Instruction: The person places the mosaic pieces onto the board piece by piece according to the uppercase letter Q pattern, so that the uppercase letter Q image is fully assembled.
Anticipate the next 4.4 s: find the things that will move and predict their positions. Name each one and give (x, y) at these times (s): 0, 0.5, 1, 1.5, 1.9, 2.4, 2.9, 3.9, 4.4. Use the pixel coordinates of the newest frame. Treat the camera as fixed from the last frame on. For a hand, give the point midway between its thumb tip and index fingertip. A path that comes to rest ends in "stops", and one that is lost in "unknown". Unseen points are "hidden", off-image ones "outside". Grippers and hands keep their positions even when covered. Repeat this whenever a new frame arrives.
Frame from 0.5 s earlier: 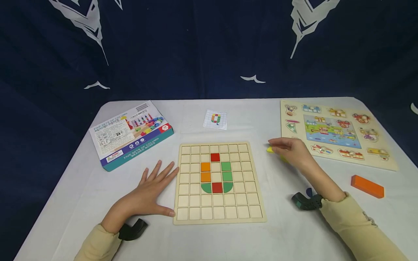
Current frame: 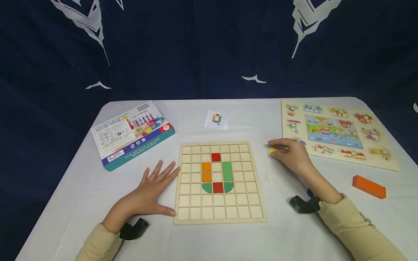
yellow quarter-circle mosaic tile: (272, 150) (273, 151) (272, 149) (253, 146) (238, 145) (225, 155) stops
right hand: (275, 149) (274, 151) (272, 148) (259, 141) (241, 141) (230, 151) (229, 152) (291, 150) (291, 159)

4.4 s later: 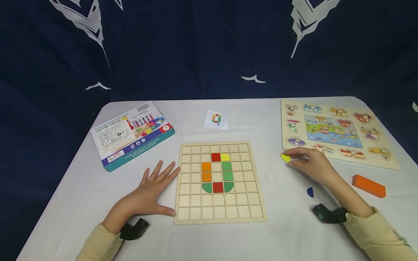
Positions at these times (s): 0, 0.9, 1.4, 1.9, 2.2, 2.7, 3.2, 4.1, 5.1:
yellow quarter-circle mosaic tile: (285, 157) (283, 153) (273, 151) (224, 146) (207, 154) (207, 157) stops
right hand: (291, 158) (287, 155) (278, 147) (232, 144) (214, 150) (213, 153) (211, 154) (281, 153) (312, 193)

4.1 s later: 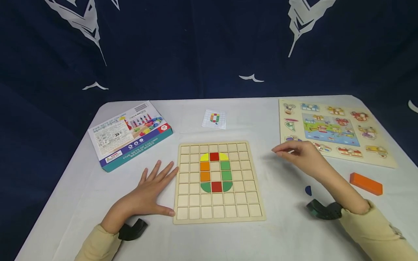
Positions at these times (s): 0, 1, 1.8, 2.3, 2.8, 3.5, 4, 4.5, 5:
blue semicircle mosaic tile: (308, 191) (308, 190) (277, 182) (269, 180) (268, 182) (266, 179) (267, 175) (247, 182) (229, 195)
right hand: (279, 153) (310, 191) (286, 184) (276, 177) (274, 182) (271, 181) (271, 177) (253, 183) (236, 197)

